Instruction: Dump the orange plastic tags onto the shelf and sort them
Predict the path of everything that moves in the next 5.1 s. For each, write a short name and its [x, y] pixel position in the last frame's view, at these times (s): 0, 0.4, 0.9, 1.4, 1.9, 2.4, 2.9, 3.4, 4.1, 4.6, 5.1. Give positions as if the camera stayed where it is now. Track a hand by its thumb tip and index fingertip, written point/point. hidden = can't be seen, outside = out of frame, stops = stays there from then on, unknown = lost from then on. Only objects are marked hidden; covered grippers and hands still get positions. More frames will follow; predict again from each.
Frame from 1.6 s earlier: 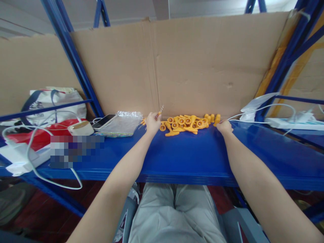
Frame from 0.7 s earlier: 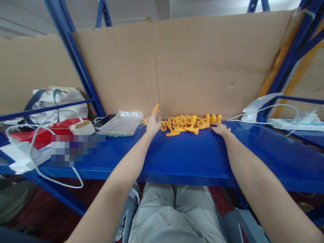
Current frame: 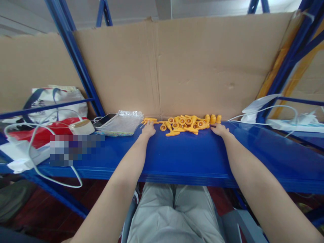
orange corkscrew with metal spiral: [163, 123] [163, 123] [163, 124] [165, 112] [167, 115] [172, 121] [172, 120] [172, 122] [172, 120] [168, 118] [168, 119]
orange plastic cap: [164, 128] [164, 128] [164, 127] [164, 113] [171, 116] [179, 119] [179, 119] [178, 120] [180, 119] [217, 114] [220, 121]
left hand: [152, 127]/[154, 121] [153, 126]/[153, 121] [162, 126]/[166, 125] [161, 113]/[163, 111] [176, 120]/[180, 116] [175, 122]/[176, 123] [175, 122]/[175, 124] [176, 124]/[175, 125] [176, 121]/[174, 124] [169, 118]/[168, 121] [169, 119]/[168, 121]
right hand: [210, 127]/[209, 126] [210, 127]/[209, 125] [213, 126]/[211, 125] [189, 109]/[186, 116] [179, 115]/[179, 116] [179, 119]/[180, 120] [183, 119]/[179, 119] [181, 122]/[178, 120] [183, 121]/[179, 120] [212, 114]/[214, 114] [218, 124]/[218, 123]

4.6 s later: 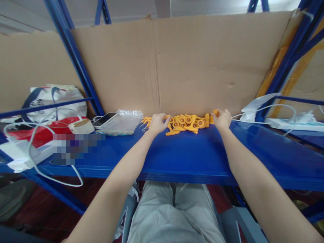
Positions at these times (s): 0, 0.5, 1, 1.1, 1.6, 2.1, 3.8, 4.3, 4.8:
orange corkscrew with metal spiral: [168, 117] [168, 118] [168, 118] [168, 118] [157, 113] [157, 119] hidden hidden hidden
orange plastic cap: [216, 113] [220, 120] stops
orange corkscrew with metal spiral: [170, 128] [170, 128] [170, 128] [170, 128] [170, 128] [170, 128] hidden [169, 119] [171, 120]
orange plastic cap: [173, 133] [173, 133] [173, 133] [173, 133] [173, 133] [173, 133] hidden [176, 117] [178, 118]
left hand: [168, 117]/[167, 120] [169, 118]/[168, 120] [169, 118]/[168, 120] [168, 118]/[168, 120] [157, 116]/[161, 114] [158, 124]/[160, 122] unknown
right hand: [212, 113]/[214, 113] [218, 123]/[217, 122] [218, 126]/[217, 124] [216, 126]/[216, 125] [215, 126]/[215, 125] [215, 126]/[214, 125] [209, 115]/[206, 116] [177, 121]/[173, 116] [181, 119]/[177, 119]

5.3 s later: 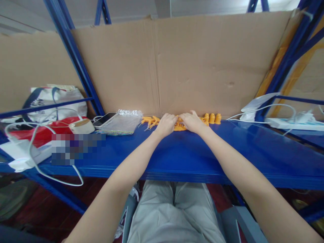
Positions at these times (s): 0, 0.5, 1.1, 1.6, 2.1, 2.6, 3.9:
orange corkscrew with metal spiral: [172, 119] [171, 119] [171, 119] [171, 120] [171, 120] [166, 121] [157, 115]
orange plastic cap: [179, 118] [178, 118] [178, 117] [178, 118] [177, 118] [204, 107] [212, 119]
left hand: [173, 121]/[176, 122] [173, 120]/[175, 123] [172, 120]/[175, 121] [179, 121]/[174, 125] [173, 122]/[175, 123] [168, 122]/[169, 123] [158, 120]/[159, 117]
right hand: [182, 119]/[178, 119] [182, 117]/[178, 118] [182, 117]/[177, 118] [181, 118]/[176, 117] [182, 119]/[178, 118] [202, 109]/[200, 106] [208, 124]/[207, 125]

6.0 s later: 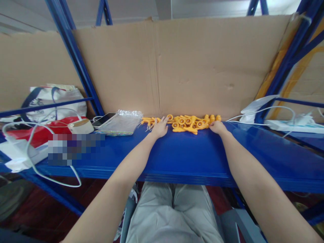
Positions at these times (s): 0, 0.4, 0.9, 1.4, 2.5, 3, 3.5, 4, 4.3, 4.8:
orange corkscrew with metal spiral: [165, 119] [164, 115] [170, 122] [167, 123] [166, 116] [169, 119] [172, 119] stops
orange plastic cap: [170, 117] [168, 111] [176, 120] [176, 120] [176, 119] [176, 119] [178, 118] stops
left hand: [166, 125]/[168, 117] [162, 121]/[166, 108] [172, 126]/[172, 116] [169, 130]/[168, 129] [168, 121]/[176, 119] [173, 121]/[175, 121] stops

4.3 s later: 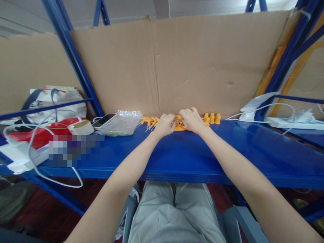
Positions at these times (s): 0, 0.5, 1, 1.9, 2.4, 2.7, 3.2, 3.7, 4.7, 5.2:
orange corkscrew with metal spiral: [172, 119] [173, 118] [173, 118] [169, 117] [167, 118] [167, 119] [160, 116] [157, 117] [157, 119] [157, 119]
orange plastic cap: [179, 117] [180, 117] [180, 116] [192, 108] [218, 121] [215, 121] [213, 121] stops
left hand: [174, 121]/[176, 121] [174, 120]/[176, 120] [176, 119]/[177, 119] [170, 117]/[169, 119] [169, 118]/[169, 120] [169, 119]/[169, 120] [162, 118]/[164, 117] [159, 122]/[160, 120] [155, 127]/[155, 121] [153, 125]/[154, 121]
right hand: [182, 118]/[178, 116] [182, 117]/[178, 117] [185, 115]/[179, 114] [193, 110]/[191, 107] [214, 121]/[216, 121] [212, 123]/[214, 121] unknown

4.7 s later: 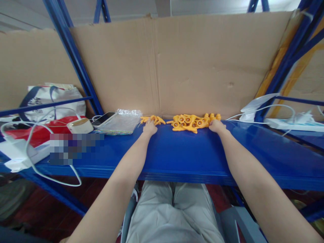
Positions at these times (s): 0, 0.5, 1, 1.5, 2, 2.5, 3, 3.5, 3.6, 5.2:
orange corkscrew with metal spiral: [171, 122] [171, 122] [171, 122] [171, 120] [170, 119] [171, 120] [171, 120] [172, 120] [172, 120] [156, 115]
left hand: [155, 126]/[155, 120] [153, 124]/[154, 121] [152, 123]/[151, 119] [166, 123]/[170, 118] [172, 121]/[173, 122] [174, 121]/[176, 122] [175, 122]/[175, 123] [175, 121]/[176, 122] [175, 121]/[176, 122] [157, 120]/[158, 117]
right hand: [205, 124]/[206, 117] [210, 116]/[209, 116] [176, 129]/[172, 123] [178, 124]/[173, 122] [178, 122]/[175, 119] [179, 119]/[177, 118] [180, 120]/[178, 118] [181, 118]/[179, 118] [182, 117]/[178, 118] unknown

